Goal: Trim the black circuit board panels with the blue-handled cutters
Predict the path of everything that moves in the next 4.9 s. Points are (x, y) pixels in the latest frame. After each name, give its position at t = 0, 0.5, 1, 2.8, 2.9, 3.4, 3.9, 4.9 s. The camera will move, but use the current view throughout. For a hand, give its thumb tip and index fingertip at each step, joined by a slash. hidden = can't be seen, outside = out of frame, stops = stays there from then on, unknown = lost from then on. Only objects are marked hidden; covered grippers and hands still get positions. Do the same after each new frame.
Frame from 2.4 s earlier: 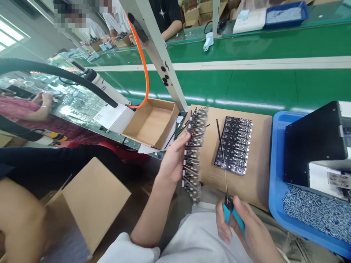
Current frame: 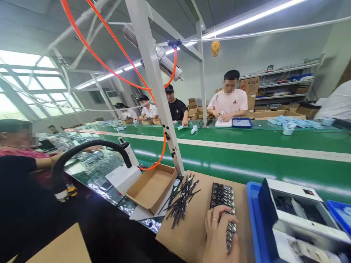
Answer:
blue-handled cutters: hidden hidden outside (225, 255) (217, 257) (212, 262) outside outside
black circuit board panel: hidden hidden outside (203, 242) (199, 229) (196, 226) (192, 219) (169, 216)

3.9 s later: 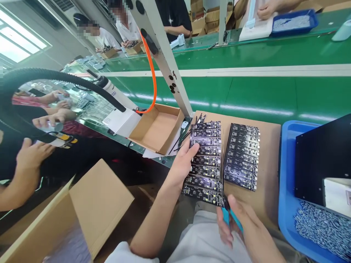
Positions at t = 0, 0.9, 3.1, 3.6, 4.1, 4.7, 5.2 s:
blue-handled cutters: (228, 211) (186, 218) outside (330, 258) (299, 219) (305, 229) (282, 221)
black circuit board panel: (205, 162) (176, 161) (251, 146) stops
black circuit board panel: hidden hidden (255, 222) (248, 212) (250, 210) (253, 224) (245, 208)
left hand: (202, 142)/(202, 137) (169, 146)/(168, 135) (250, 208)/(242, 186) (237, 198)/(234, 180) (236, 196)/(233, 178) (244, 203)/(246, 187) (239, 188)/(242, 177)
right hand: (226, 194)/(220, 224) (186, 205)/(178, 222) outside unknown

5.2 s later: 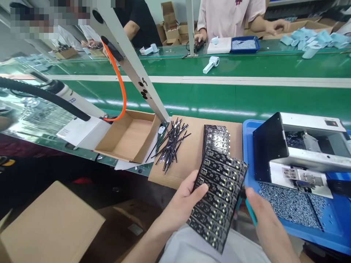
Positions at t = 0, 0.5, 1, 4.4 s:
blue-handled cutters: (247, 204) (231, 204) (226, 215) (292, 249)
black circuit board panel: (217, 199) (210, 183) (202, 183) (222, 141)
left hand: (210, 183)/(214, 173) (202, 172)/(206, 164) (199, 165)/(202, 158) (231, 205)/(225, 175)
right hand: (245, 187)/(236, 198) (235, 194)/(228, 193) (225, 200)/(225, 230) (303, 227)/(263, 228)

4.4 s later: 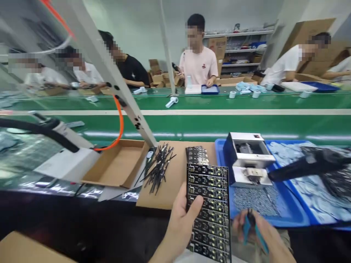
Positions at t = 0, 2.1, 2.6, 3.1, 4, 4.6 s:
blue-handled cutters: (251, 224) (219, 195) (223, 200) (221, 201) (222, 213) (219, 217)
black circuit board panel: (208, 212) (196, 205) (200, 207) (197, 191) (199, 207) (198, 202)
left hand: (203, 193)/(203, 180) (190, 184)/(194, 177) (196, 178)/(198, 174) (191, 174)/(195, 171) (197, 176)/(200, 174) (195, 174)/(197, 173)
right hand: (251, 202)/(236, 219) (217, 180)/(214, 189) (219, 182)/(219, 207) (221, 187)/(217, 192) (216, 190)/(213, 209) (214, 195)/(209, 224)

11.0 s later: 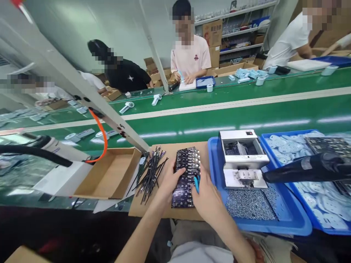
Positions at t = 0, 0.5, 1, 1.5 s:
blue-handled cutters: (196, 183) (200, 180) (197, 159) (189, 173)
stack of black circuit board panels: (186, 177) (182, 181) (176, 184) (136, 192)
right hand: (191, 183)/(197, 165) (193, 180)/(195, 163) (188, 164)/(192, 152) (179, 167)/(180, 164)

